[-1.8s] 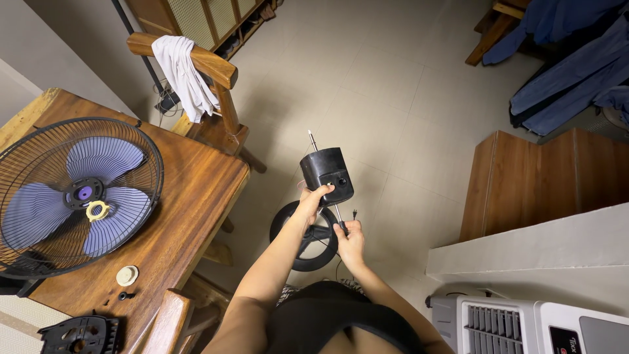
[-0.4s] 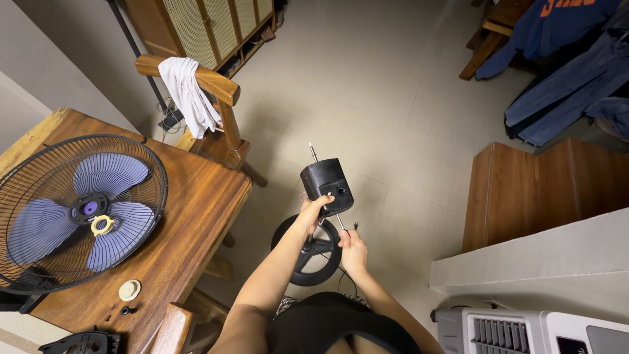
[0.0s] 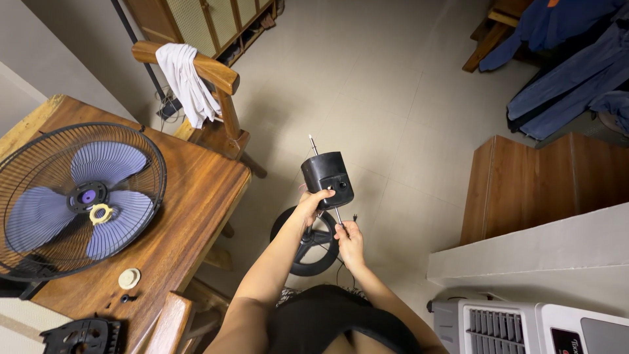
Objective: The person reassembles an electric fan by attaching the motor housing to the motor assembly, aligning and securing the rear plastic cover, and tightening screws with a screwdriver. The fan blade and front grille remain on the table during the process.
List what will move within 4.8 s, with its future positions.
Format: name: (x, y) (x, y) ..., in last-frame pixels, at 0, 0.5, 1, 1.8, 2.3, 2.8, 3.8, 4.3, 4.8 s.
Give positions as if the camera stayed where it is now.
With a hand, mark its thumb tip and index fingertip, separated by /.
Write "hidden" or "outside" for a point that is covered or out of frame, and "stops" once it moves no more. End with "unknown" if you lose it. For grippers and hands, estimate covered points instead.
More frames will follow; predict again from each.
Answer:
left hand: (332, 193)/(329, 187) (331, 193)/(322, 182) (330, 198)/(321, 188) (329, 192)/(325, 186) (322, 183)/(326, 182) (325, 180)/(301, 177) (335, 207)/(328, 183) (327, 181)/(305, 175) (328, 179)/(311, 170)

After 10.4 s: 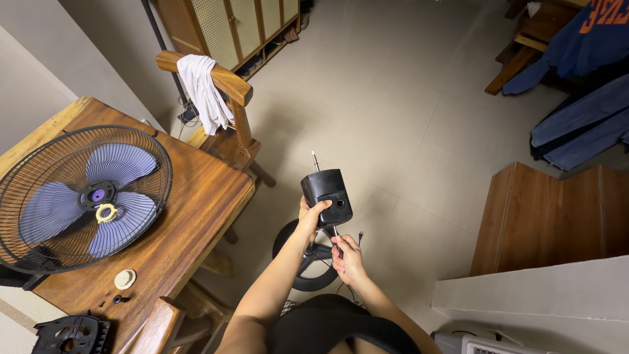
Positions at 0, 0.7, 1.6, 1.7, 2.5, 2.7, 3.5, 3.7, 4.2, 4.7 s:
black fan motor housing on stand: (327, 197) (329, 202) (305, 199) stops
black-handled screwdriver: (338, 242) (339, 244) (247, 233) (238, 235) (173, 243) (167, 245) (149, 244) (146, 244) (146, 253) (146, 253)
small black knob: (120, 299) (120, 299) (120, 299) (120, 299) (120, 299) (120, 299) (116, 280) (109, 283) (120, 223) (200, 185)
left hand: (329, 203)/(314, 190) (322, 197)/(316, 195) (247, 232)/(255, 232) (239, 233)/(245, 234) (174, 255)/(164, 253) (165, 261)/(159, 255) (125, 283)/(120, 276) (121, 283)/(111, 278) (130, 228)/(128, 217) (209, 189)/(206, 178)
right hand: (340, 238)/(335, 241) (338, 247)/(337, 246) (253, 245)/(250, 240) (244, 245)/(241, 240) (173, 251)/(172, 244) (167, 252)/(167, 246) (135, 271)/(126, 261) (132, 273)/(121, 263) (135, 225)/(130, 218) (217, 193)/(215, 183)

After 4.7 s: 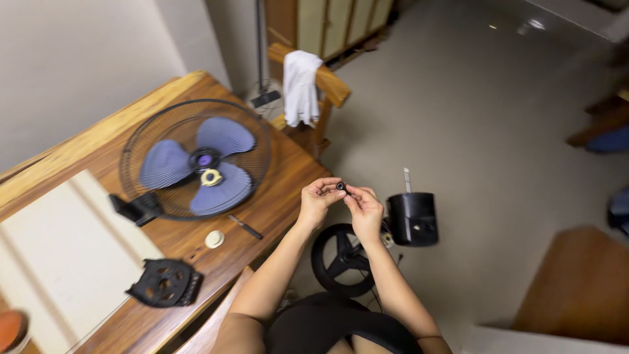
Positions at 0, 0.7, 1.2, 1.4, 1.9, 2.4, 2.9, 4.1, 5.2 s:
black fan motor housing on stand: (413, 219) (413, 219) (429, 222) (429, 224) (431, 225) (417, 223) (418, 225) (421, 226) (412, 224)
small black knob: (341, 187) (437, 212) (464, 226) (461, 234) (478, 252) hidden hidden (572, 240) (572, 240)
left hand: (341, 192)/(339, 180) (413, 213)/(413, 200) (426, 252)/(427, 212) (427, 260)/(431, 212) (430, 255)/(431, 217) (419, 227)/(386, 203) (426, 236)/(386, 209) (418, 216)/(386, 199) (413, 194)/(413, 194)
right hand: (346, 197)/(348, 188) (417, 217)/(421, 201) (438, 224)/(441, 215) (430, 228)/(432, 220) (429, 239)/(433, 231) (424, 232)/(439, 213) (427, 231)/(422, 217) (424, 240)/(447, 215) (389, 247)/(390, 240)

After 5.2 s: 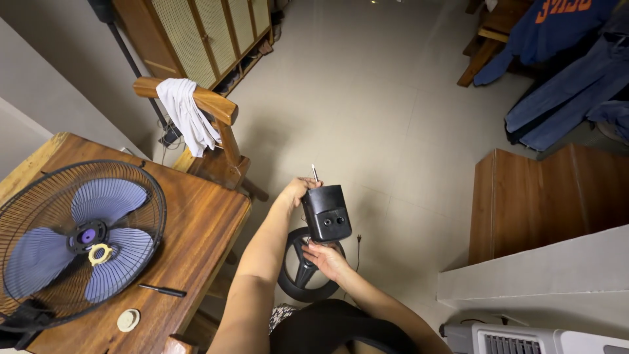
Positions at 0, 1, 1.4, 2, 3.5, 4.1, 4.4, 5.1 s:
black fan motor housing on stand: (327, 212) (338, 212) (340, 204) (337, 199) (319, 195) (319, 192) (320, 196) (324, 202)
left hand: (319, 183)/(321, 182) (310, 187)/(314, 187) (306, 192)/(311, 194) (293, 205)/(307, 208) (326, 234)/(334, 229) (330, 231)/(325, 225) (338, 236)/(293, 214) (334, 240)/(293, 213)
right hand: (311, 246)/(312, 237) (316, 227)/(319, 224) (326, 223)/(326, 219) (332, 222)/(328, 215) (324, 222)/(323, 214) (332, 229)/(328, 215) (336, 223)/(343, 182) (340, 223)/(349, 182)

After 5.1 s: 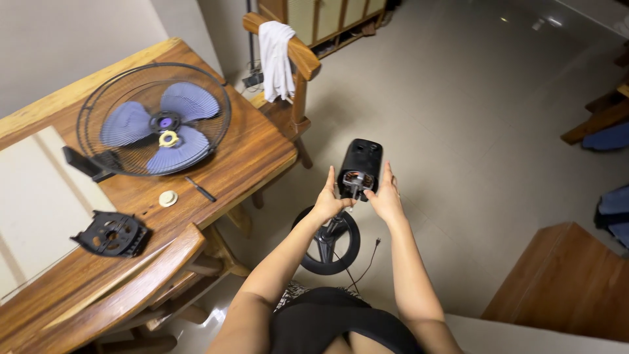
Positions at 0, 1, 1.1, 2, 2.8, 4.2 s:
black perforated plastic motor cover: (112, 235) (112, 235) (112, 235) (121, 226) (90, 184) (314, 145)
left hand: (353, 204)/(329, 167) (219, 194)/(195, 171) (208, 195)/(184, 174) (114, 239)/(86, 240) (61, 196)/(68, 187) (295, 146)/(294, 128)
right hand: (366, 192)/(390, 159) (214, 193)/(215, 158) (201, 193)/(202, 160) (139, 222)/(133, 196) (120, 180)/(118, 165) (337, 173)/(344, 161)

